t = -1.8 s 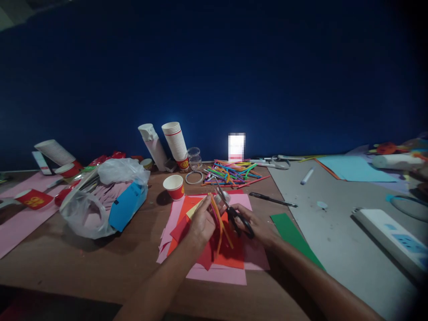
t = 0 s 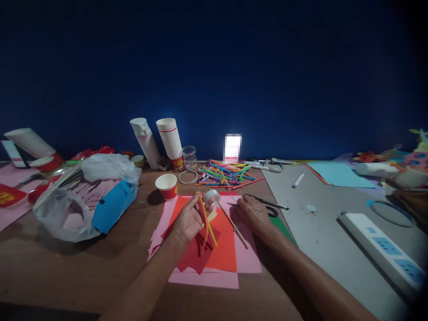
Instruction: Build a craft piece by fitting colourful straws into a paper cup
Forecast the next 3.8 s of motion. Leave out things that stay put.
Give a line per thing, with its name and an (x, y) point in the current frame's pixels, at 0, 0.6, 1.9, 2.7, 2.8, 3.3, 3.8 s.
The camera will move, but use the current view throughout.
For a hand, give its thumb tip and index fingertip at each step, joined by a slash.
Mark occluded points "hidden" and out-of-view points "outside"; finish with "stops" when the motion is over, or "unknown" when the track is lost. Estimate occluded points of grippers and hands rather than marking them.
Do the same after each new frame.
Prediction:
bunch of orange, yellow and pink straws: (206, 223) (207, 224) (207, 224) (206, 223) (205, 223) (202, 220) (199, 218)
left hand: (199, 196)/(201, 195) (200, 197)/(202, 196) (200, 197)/(202, 196) (199, 196)/(200, 196) (198, 196)/(200, 195) (194, 194)/(195, 193) (191, 193)/(192, 194)
right hand: (240, 207)/(241, 207) (240, 209)/(238, 210) (240, 208)/(238, 209) (248, 190)/(245, 194) (245, 187)/(242, 192) (206, 150)/(205, 155) (190, 146)/(190, 145)

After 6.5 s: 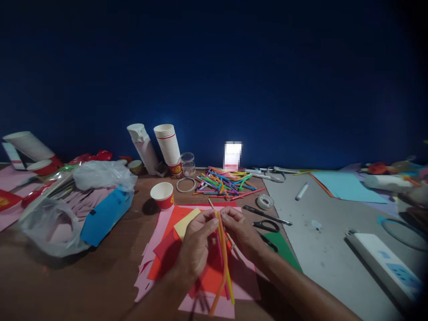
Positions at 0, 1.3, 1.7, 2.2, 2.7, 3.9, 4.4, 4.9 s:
bunch of orange, yellow and pink straws: (224, 259) (219, 255) (198, 214) (203, 236) (211, 241) (227, 229) (228, 230) (222, 226)
left hand: (220, 219)/(220, 218) (217, 222)/(213, 219) (183, 206)/(179, 207) (195, 214)/(202, 213) (220, 222)/(223, 233) (227, 228)/(226, 246) (234, 233)/(235, 237) (230, 231)/(227, 243)
right hand: (221, 216)/(221, 222) (220, 219)/(219, 230) (213, 231)/(213, 223) (226, 226)/(223, 228) (230, 217)/(226, 206) (232, 212)/(230, 218) (234, 209)/(230, 220) (231, 217)/(226, 216)

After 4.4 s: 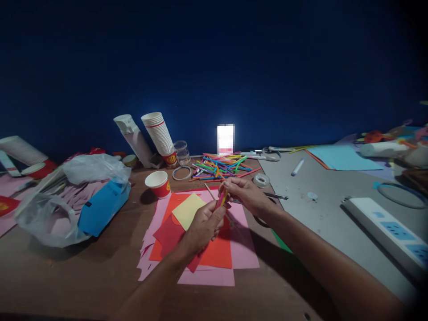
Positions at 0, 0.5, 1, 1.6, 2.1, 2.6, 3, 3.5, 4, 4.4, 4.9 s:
black-handled scissors: (261, 217) (261, 217) (261, 217) (261, 217) (261, 217) (247, 204) (247, 203) (247, 204) (236, 224) (234, 223) (230, 222)
bunch of orange, yellow and pink straws: (220, 204) (214, 201) (209, 204) (208, 204) (207, 204) (203, 196) (203, 197) (200, 194) (201, 195) (202, 201) (208, 206)
left hand: (226, 206)/(228, 211) (222, 205)/(220, 217) (219, 202)/(218, 197) (214, 203)/(217, 197) (213, 203)/(218, 195) (206, 199)/(209, 193) (205, 198)/(208, 196) (202, 196)/(206, 195) (202, 196)/(206, 194) (208, 199)/(212, 199) (215, 204)/(218, 206)
right hand: (225, 183)/(222, 194) (221, 190)/(217, 191) (219, 193)/(216, 193) (218, 190)/(214, 194) (218, 191)/(212, 189) (260, 200)/(256, 199) (261, 202)/(256, 200) (255, 204)/(243, 196) (247, 237)/(236, 224) (242, 236)/(234, 225) (240, 235)/(232, 222)

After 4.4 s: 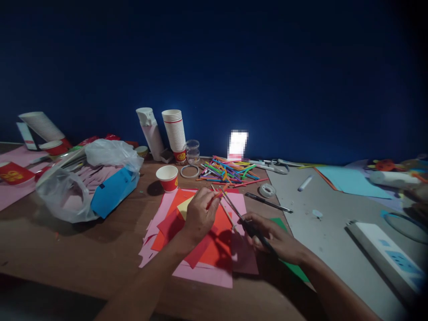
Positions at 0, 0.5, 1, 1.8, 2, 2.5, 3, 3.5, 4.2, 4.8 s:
black-handled scissors: (247, 224) (245, 223) (243, 224) (243, 225) (243, 225) (247, 214) stops
bunch of orange, yellow and pink straws: (213, 200) (217, 205) (215, 207) (214, 207) (214, 207) (209, 199) (196, 191) (196, 205) (184, 201) (179, 198)
left hand: (219, 198)/(222, 199) (225, 204)/(226, 207) (225, 206)/(226, 209) (222, 206)/(226, 208) (222, 205)/(226, 208) (214, 197)/(220, 196) (199, 183)/(202, 192) (208, 189)/(207, 189) (195, 182)/(192, 185) (184, 182)/(184, 185)
right hand: (249, 239)/(241, 227) (247, 238)/(239, 225) (245, 237)/(237, 224) (242, 239)/(236, 224) (243, 238)/(236, 222) (250, 227)/(242, 211) (264, 224)/(253, 211) (259, 205)/(257, 209) (235, 174)/(235, 176) (202, 138)/(200, 137)

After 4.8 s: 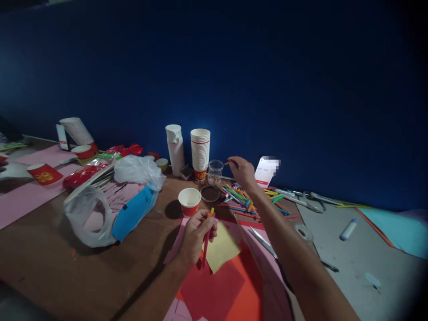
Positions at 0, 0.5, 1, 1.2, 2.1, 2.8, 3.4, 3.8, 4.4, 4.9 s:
bunch of orange, yellow and pink straws: (207, 237) (205, 237) (232, 252) (241, 257) (237, 255) (235, 255) (234, 253) (233, 253) (236, 255) (222, 238)
left hand: (214, 218)/(212, 220) (210, 218)/(209, 218) (238, 234)/(232, 230) (252, 245)/(249, 241) (242, 243)/(239, 245) (242, 243)/(238, 246) (240, 240)/(237, 243) (240, 240)/(237, 244) (240, 241)/(238, 244) (225, 225)/(221, 226)
right hand: (232, 163)/(228, 161) (232, 172)/(228, 169) (236, 256)/(232, 253) (245, 257)/(241, 260) (348, 254)/(339, 253) (380, 277)/(379, 283) (338, 254)/(335, 257) (387, 260)/(383, 262) (387, 292)/(378, 283) (366, 259)/(361, 257)

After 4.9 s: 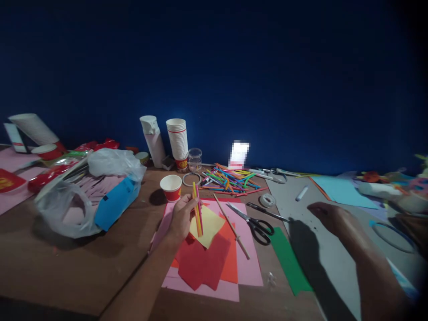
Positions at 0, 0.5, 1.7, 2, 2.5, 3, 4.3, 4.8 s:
bunch of orange, yellow and pink straws: (198, 210) (192, 210) (205, 213) (212, 213) (212, 212) (214, 212) (221, 214) (229, 216)
left hand: (200, 199)/(197, 201) (194, 198)/(192, 202) (204, 204)/(202, 203) (211, 211)/(207, 211) (212, 212)/(208, 211) (211, 212)/(207, 211) (215, 211)/(212, 211) (219, 217)/(218, 218)
right hand: (307, 210)/(306, 209) (206, 153)/(203, 151) (211, 220)/(211, 221) (224, 217)/(223, 220) (225, 215)/(225, 218) (226, 217)/(225, 214) unknown

